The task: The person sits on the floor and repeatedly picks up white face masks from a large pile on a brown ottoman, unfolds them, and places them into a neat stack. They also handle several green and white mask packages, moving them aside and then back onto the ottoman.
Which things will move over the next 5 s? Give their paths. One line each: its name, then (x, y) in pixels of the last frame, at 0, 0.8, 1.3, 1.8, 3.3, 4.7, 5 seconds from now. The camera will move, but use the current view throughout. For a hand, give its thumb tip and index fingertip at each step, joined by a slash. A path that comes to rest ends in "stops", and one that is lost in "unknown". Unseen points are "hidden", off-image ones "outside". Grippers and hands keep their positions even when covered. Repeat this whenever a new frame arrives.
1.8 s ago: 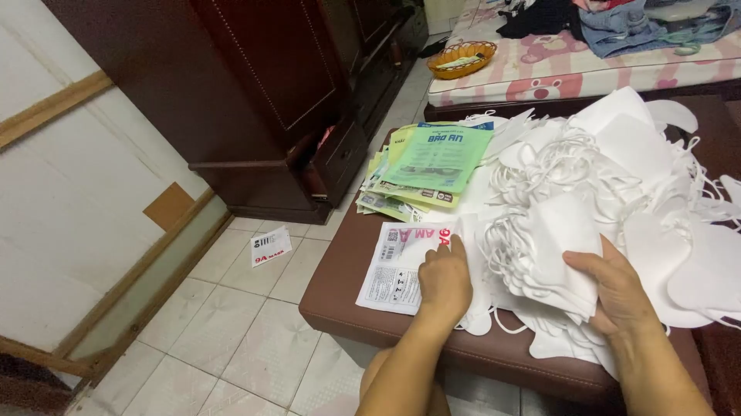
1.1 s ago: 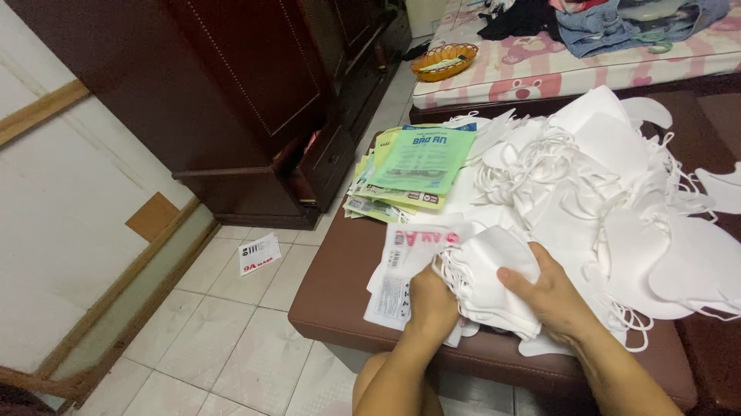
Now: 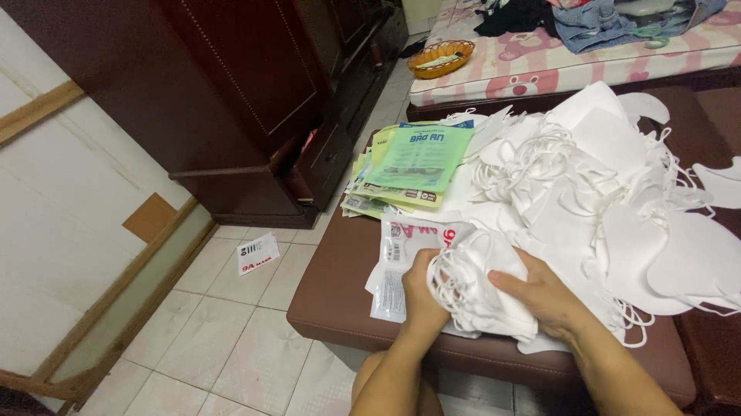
white 9A mask package: (415, 260) (408, 263) (421, 261) (450, 272) (477, 273) (345, 263) (336, 272)
bundle of white masks: (483, 283) (468, 284) (452, 259) (458, 268) hidden hidden hidden
left hand: (455, 276)/(448, 261) (451, 267)/(448, 255) (470, 275)/(468, 262) (515, 307)/(515, 296) (425, 227)/(420, 223) (325, 266)/(315, 247) (322, 277)/(308, 258)
right hand: (490, 275)/(483, 252) (470, 292)/(485, 284) (470, 299)/(470, 309) (491, 304)/(482, 300) (508, 275)/(506, 250) (515, 281)/(509, 247) (468, 294)/(465, 270)

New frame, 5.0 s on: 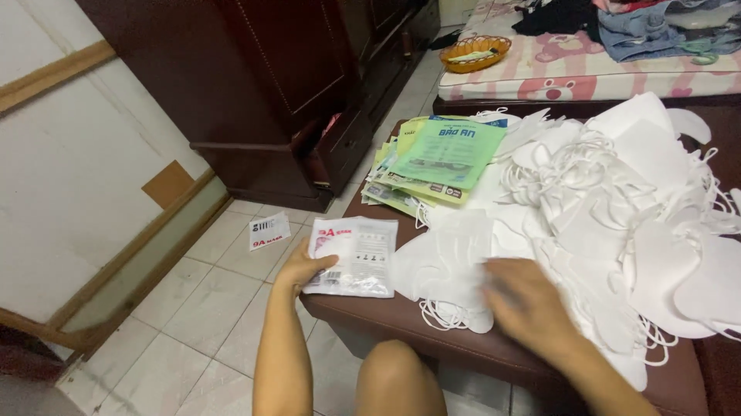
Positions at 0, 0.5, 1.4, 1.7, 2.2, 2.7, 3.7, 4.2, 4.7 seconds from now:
white 9A mask package: (352, 257) (357, 258) (377, 260) (366, 259) stops
large pile of white masks: (602, 214) (602, 214) (602, 214) (621, 229) (639, 226) (649, 226) (644, 203) stops
left hand: (338, 260)/(325, 241) (351, 266)/(334, 242) (374, 244)/(358, 226) (475, 258)/(451, 231) (566, 252)/(515, 219) (616, 256)/(579, 232) (537, 247)/(538, 247) (515, 246)/(517, 245) (480, 233)/(484, 236)
right hand: (485, 294)/(484, 269) (466, 262)/(434, 237) (729, 238)/outside (664, 277)/(668, 226) (654, 287)/(685, 225) (693, 283)/(713, 227) (599, 253)/(598, 241) (578, 251)/(588, 248) (608, 224)/(604, 216)

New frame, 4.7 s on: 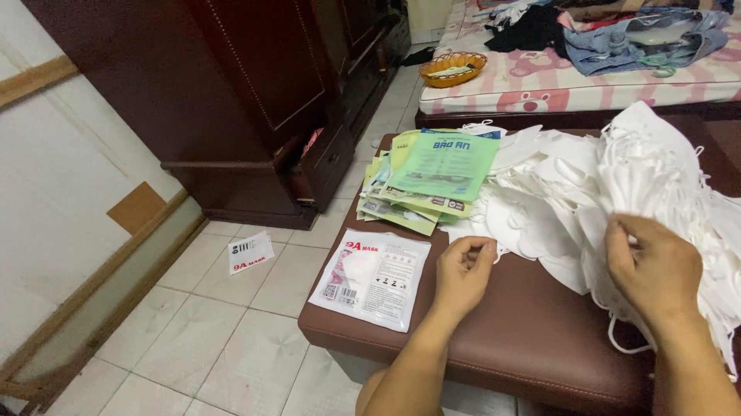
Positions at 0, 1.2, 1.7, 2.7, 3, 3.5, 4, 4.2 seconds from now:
stack of white masks: hidden (504, 271) (492, 264) (497, 271) (494, 267) (486, 259) (485, 255) (491, 260)
left hand: (492, 245)/(495, 247) (471, 256)/(497, 248) (473, 226)/(484, 228) (467, 245)/(485, 234) (463, 241)/(477, 229) stops
right hand: (617, 229)/(610, 221) (585, 266)/(603, 258) (601, 256)/(585, 252) (639, 224)/(636, 213) (627, 226)/(622, 220) (598, 238)/(600, 227) (552, 267)/(556, 208) (556, 259)/(560, 211)

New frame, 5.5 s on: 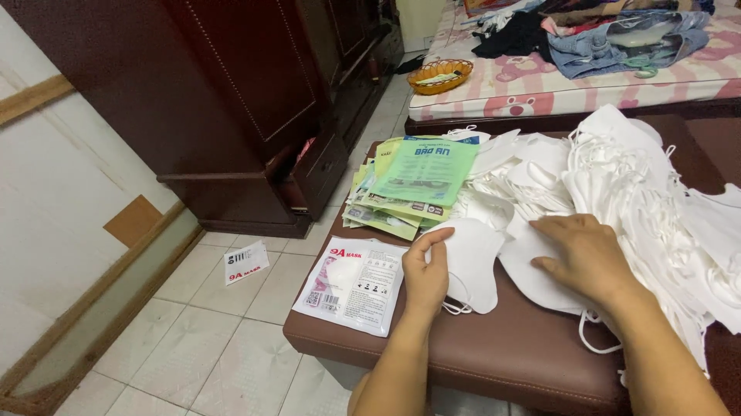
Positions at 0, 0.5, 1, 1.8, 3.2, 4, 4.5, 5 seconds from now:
stack of white masks: (470, 263) (466, 259) (466, 260) (471, 252) (419, 254) (431, 255) (472, 295) (470, 289)
white face mask: hidden hidden hidden hidden (487, 242) (507, 291) (501, 303) (480, 278)
left hand: (438, 244)/(451, 232) (434, 243)/(449, 229) (435, 242)/(449, 229) (446, 237)/(453, 229) (386, 231)/(358, 203) (406, 240)/(419, 221) (488, 275)/(490, 258) (461, 249)/(460, 242)
right hand: (535, 262)/(532, 224) (560, 226)/(562, 221) (653, 200)/(665, 203) (479, 282)/(478, 263) (490, 276)/(515, 239) (534, 257)/(525, 250) (518, 303)/(505, 265) (513, 268)/(515, 251)

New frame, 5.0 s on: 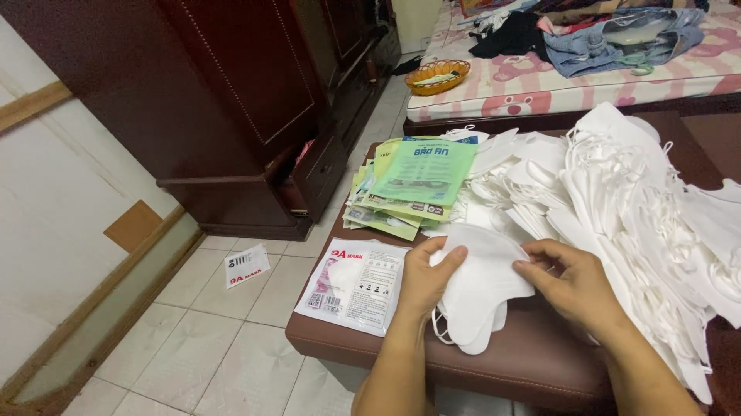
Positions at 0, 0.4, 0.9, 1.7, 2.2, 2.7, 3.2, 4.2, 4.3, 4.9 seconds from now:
stack of white masks: (475, 289) (478, 295) (446, 263) (483, 308) (456, 272) (459, 264) (464, 268) (478, 269) (476, 268) (486, 280)
white face mask: (484, 277) (483, 292) (448, 260) hidden hidden hidden hidden hidden hidden hidden
white face mask: hidden hidden hidden hidden hidden hidden (579, 211) (596, 210) stops
left hand: (465, 249)/(463, 242) (476, 259)/(469, 235) (416, 237)/(421, 226) (486, 260)/(490, 258) (435, 244)/(405, 203) (433, 245)/(441, 228) (441, 250)/(450, 233) (457, 245)/(453, 234) (456, 247)/(449, 228) (467, 253)/(448, 214)
right hand: (518, 267)/(519, 250) (511, 275)/(513, 257) (525, 245)/(537, 241) (524, 282)/(516, 279) (631, 237)/(633, 228) (731, 265)/(724, 242) (592, 252)/(581, 237) (516, 273)/(517, 263) (547, 262)/(545, 253) (594, 248)/(616, 220)

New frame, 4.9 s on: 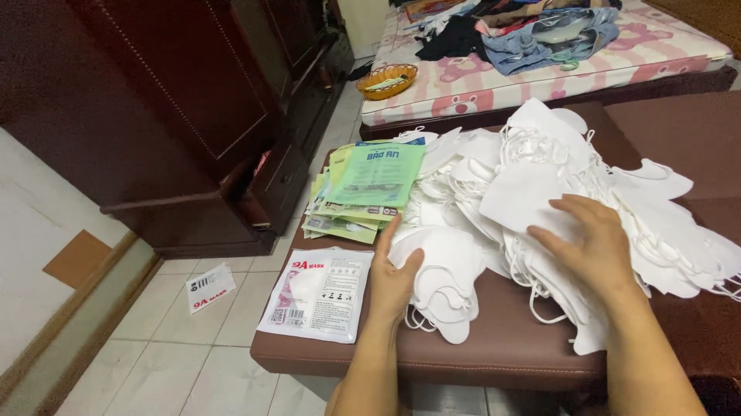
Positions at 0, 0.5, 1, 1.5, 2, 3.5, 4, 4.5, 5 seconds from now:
stack of white masks: (440, 275) (444, 284) (448, 270) (436, 275) (437, 283) (455, 297) (453, 301) (462, 310) (451, 271)
white face mask: (523, 199) (520, 195) (453, 250) (436, 269) (436, 277) hidden hidden hidden hidden
left hand: (420, 251)/(400, 215) (422, 249)/(424, 239) (418, 247)/(429, 239) (413, 246)/(417, 241) (422, 245)/(413, 243) (421, 254)/(422, 232) (436, 262)/(413, 227) (426, 248)/(439, 251) (444, 320)/(425, 237)
right hand: (533, 233)/(549, 206) (533, 229)/(529, 216) (453, 288)/(447, 263) (466, 275)/(461, 261) (491, 261)/(484, 234) (497, 249)/(489, 250) (486, 252)/(477, 238) (470, 294)/(458, 269) (462, 294)/(468, 281)

